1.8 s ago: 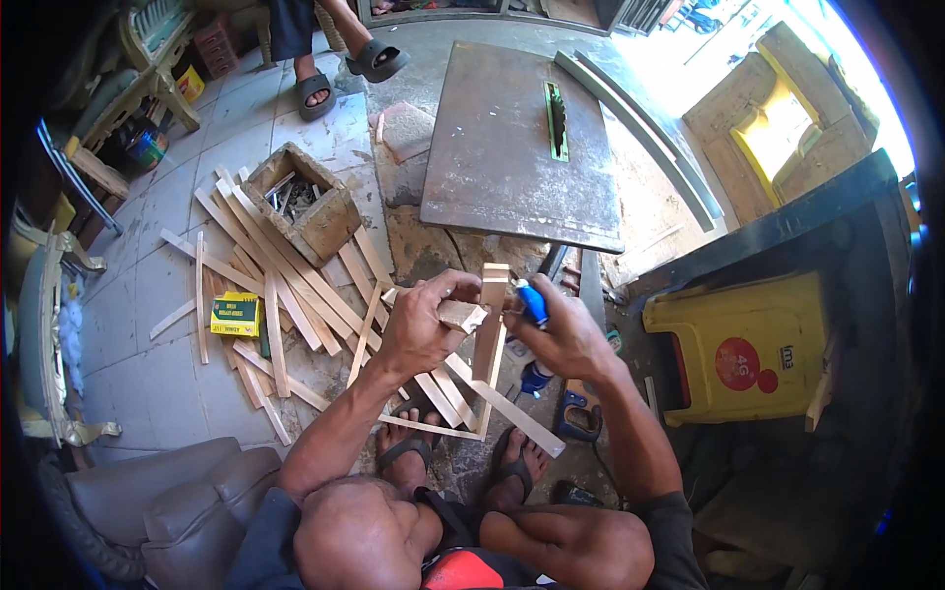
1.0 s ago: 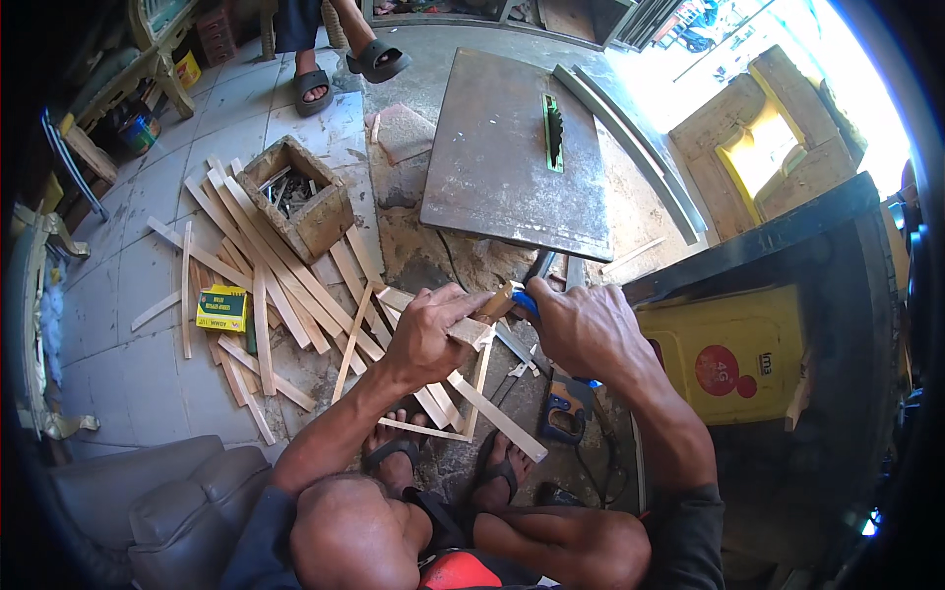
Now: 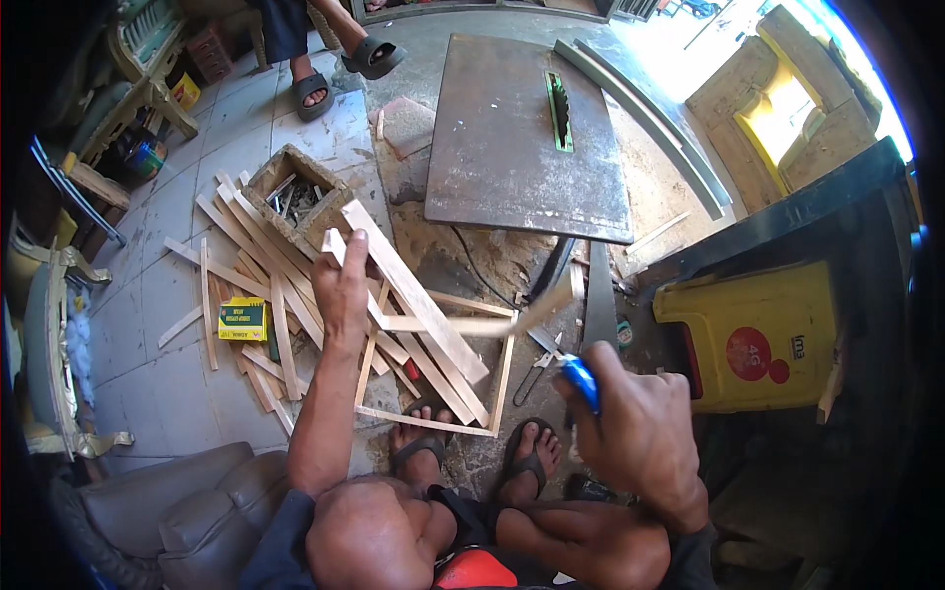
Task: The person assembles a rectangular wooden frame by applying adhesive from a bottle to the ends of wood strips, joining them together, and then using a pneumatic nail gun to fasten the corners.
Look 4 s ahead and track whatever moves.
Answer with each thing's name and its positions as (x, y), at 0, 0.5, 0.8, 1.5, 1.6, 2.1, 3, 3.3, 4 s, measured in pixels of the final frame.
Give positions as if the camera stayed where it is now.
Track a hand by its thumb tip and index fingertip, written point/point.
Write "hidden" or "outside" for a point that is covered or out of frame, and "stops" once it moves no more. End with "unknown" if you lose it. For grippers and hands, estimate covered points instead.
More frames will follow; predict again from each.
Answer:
three-sided wooden frame: (450, 326) (454, 315) (455, 310) (460, 311) (459, 317) (459, 345) (486, 369) stops
light wood strip: (416, 295) (415, 295) (413, 290) (425, 294) (423, 298) (484, 336) (537, 304) (538, 308) (543, 319)
blue and white adhesive pouch: (580, 381) (502, 368) (501, 370) (506, 391) (539, 379) (547, 408) stops
left hand: (360, 232)/(373, 241) (348, 235)/(357, 241) (352, 235)/(363, 240) (364, 234)/(376, 242) (366, 234)/(377, 243) (457, 264)/(462, 270) (497, 319)/(497, 280) (502, 322)/(502, 278) (500, 326)/(508, 290)
right hand: (563, 374)/(588, 368) (501, 380)/(521, 379) (515, 382)/(527, 383) (522, 398)/(530, 396) (543, 395)/(553, 389) (503, 357)/(492, 324) (596, 359)/(580, 326) (587, 358)/(573, 329) (598, 363)/(578, 337)

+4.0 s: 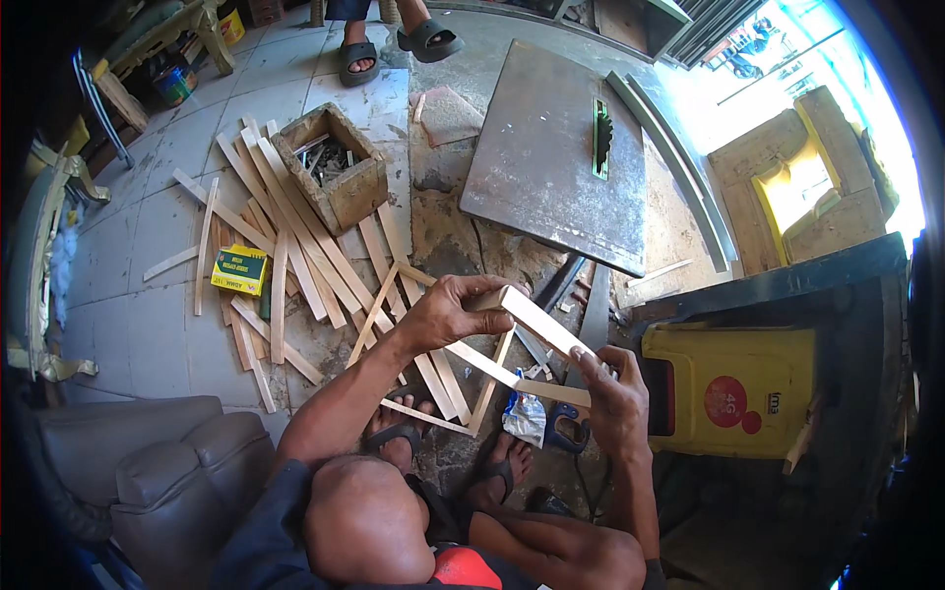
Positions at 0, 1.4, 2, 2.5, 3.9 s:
three-sided wooden frame: (484, 364) (488, 355) (489, 353) (480, 352) (453, 350)
light wood strip: (549, 329) (530, 313) (509, 299) (506, 305) (481, 288)
left hand: (511, 327)/(521, 295) (437, 273)/(453, 254) (408, 262)/(427, 244) (428, 274)/(439, 254) (465, 308)/(474, 270)
right hand: (590, 380)/(579, 352) (580, 437)/(609, 411) (561, 377)/(569, 356) (573, 443)/(594, 425) (517, 320)/(470, 284)

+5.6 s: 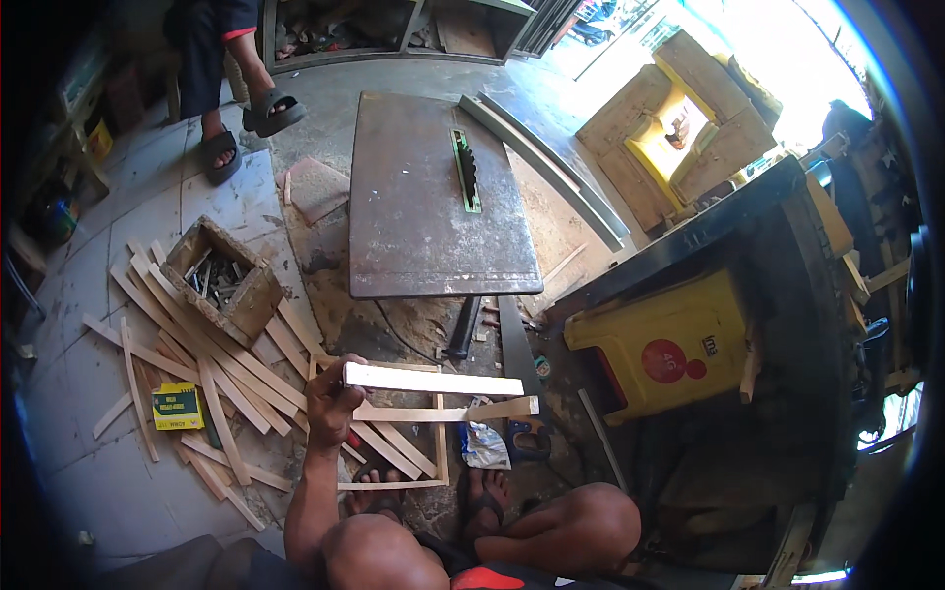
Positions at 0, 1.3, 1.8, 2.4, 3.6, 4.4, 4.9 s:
light wood strip: (434, 381) (455, 383) (451, 386) (455, 389) (463, 391) (454, 375) (448, 371)
pneumatic nail gun: hidden (429, 340) (418, 343) (419, 344) (414, 348) (467, 322) hidden
left hand: (363, 388)/(363, 360) (398, 392)/(391, 353) (408, 391)/(400, 356) (397, 390)/(389, 358) (408, 403)/(397, 362) (398, 393)/(388, 355) (363, 350)/(389, 351)
right hand: (547, 523)/(540, 518) (443, 370)/(441, 348) (434, 371)/(430, 348) (434, 377)/(432, 353) (429, 376)/(428, 355) (494, 363)/(480, 337) (606, 482)/(609, 473)

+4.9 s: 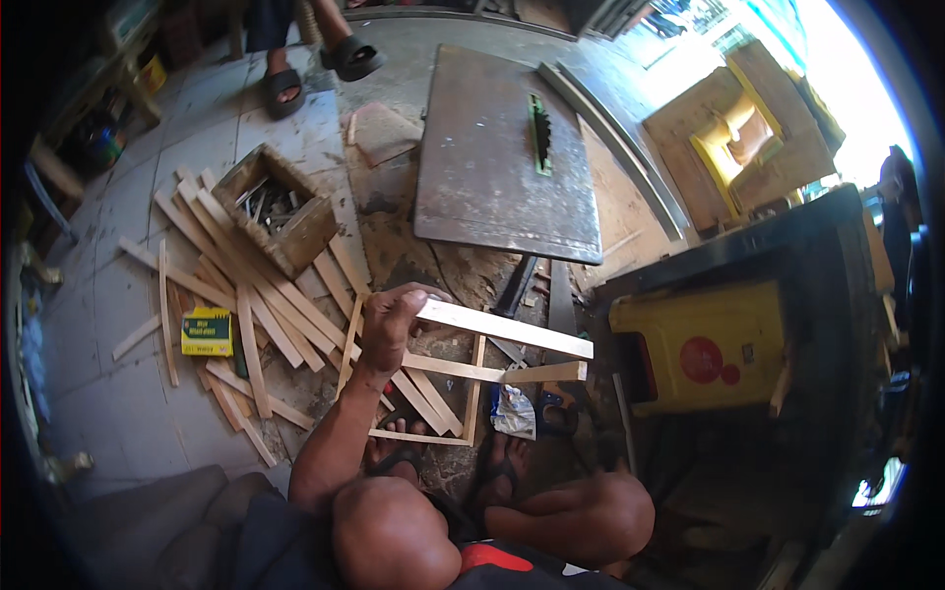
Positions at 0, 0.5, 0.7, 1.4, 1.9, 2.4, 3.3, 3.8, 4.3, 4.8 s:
three-sided wooden frame: (455, 369) (474, 361) (469, 358) (508, 390) (492, 419) (492, 432) (488, 440) (501, 432) (481, 435) (478, 442)
light wood strip: (502, 327) (495, 304) (492, 288) (491, 258) (449, 264) (463, 253) (437, 274) (513, 247) (490, 274) (459, 276)
left hand: (420, 292)/(445, 299) (423, 299)/(420, 259) (422, 290)/(403, 248) (537, 344)/(585, 264) (516, 310)/(574, 228) (504, 325)/(570, 253) (507, 316)/(551, 232) (481, 327)/(559, 295) (553, 375)/(497, 213) (571, 392)/(514, 218)
right hand: (620, 474)/(625, 465) (554, 380)/(557, 359) (524, 345)/(524, 328) (535, 361)/(549, 323) (524, 370)/(545, 323) (528, 370)/(548, 324) (515, 386)/(535, 331) (548, 372)/(565, 323) (510, 390)/(527, 338) (502, 398)/(515, 344)

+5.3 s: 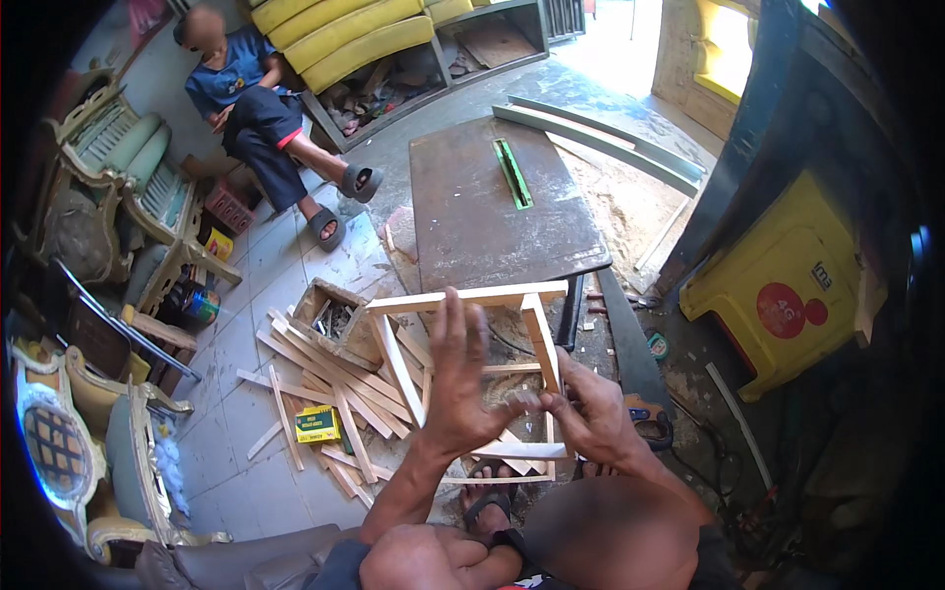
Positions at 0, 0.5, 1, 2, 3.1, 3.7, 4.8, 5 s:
three-sided wooden frame: (509, 450) (518, 456) (535, 441) (517, 394) (520, 388) (426, 382) (449, 392) (449, 391)
light wood strip: (470, 296) (469, 293) (462, 308) (428, 362) (434, 354) (443, 356) (458, 362) (461, 362)
pneumatic nail gun: hidden hidden hidden hidden hidden hidden (645, 321) (606, 314)
left hand: (532, 396)/(478, 303) (469, 311)/(472, 274) (475, 327)/(467, 283) (537, 367)/(534, 333) (545, 355)/(536, 327) (545, 363)/(531, 331) (569, 354)/(528, 347) (566, 356)/(532, 348)
right hand: (543, 399)/(548, 348) (548, 392)/(550, 330) (554, 380)/(550, 324) (529, 382)/(530, 354) (547, 387)/(557, 353) (602, 541)/(596, 533) (656, 343)/(648, 325) (636, 340)/(645, 330)

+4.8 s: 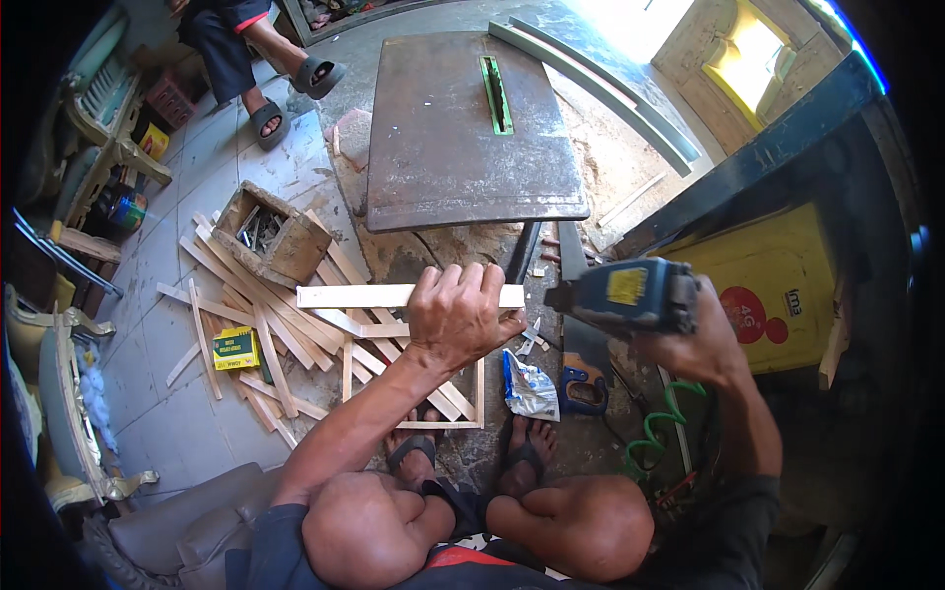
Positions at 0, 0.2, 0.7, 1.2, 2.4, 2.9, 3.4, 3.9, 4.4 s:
three-sided wooden frame: (387, 330) (387, 329) (387, 328) (387, 330) (477, 444) (475, 434) (569, 353) (596, 365) (576, 362)
light wood strip: (402, 296) (405, 297) (403, 297) (407, 295) (429, 349) (408, 342) (417, 326) (384, 294) (388, 274)
pneumatic nail gun: (628, 295) (590, 278) (575, 273) (576, 276) hidden hidden hidden hidden hidden
left hand: (530, 307)/(485, 291) (525, 308)/(489, 292) (524, 315)/(491, 295) (528, 316)/(495, 294) (469, 316)/(454, 248) (363, 252)/(402, 252) (360, 265)/(403, 258) (346, 275)/(393, 271) (354, 284)/(389, 285)
right hand: (637, 322)/(628, 299) (620, 317)/(628, 306) (601, 308)/(616, 297) (604, 313)/(619, 301) (498, 327)/(480, 254) (512, 315)/(480, 272) (447, 334)/(415, 274) (412, 351)/(383, 308) (410, 324)/(406, 267)

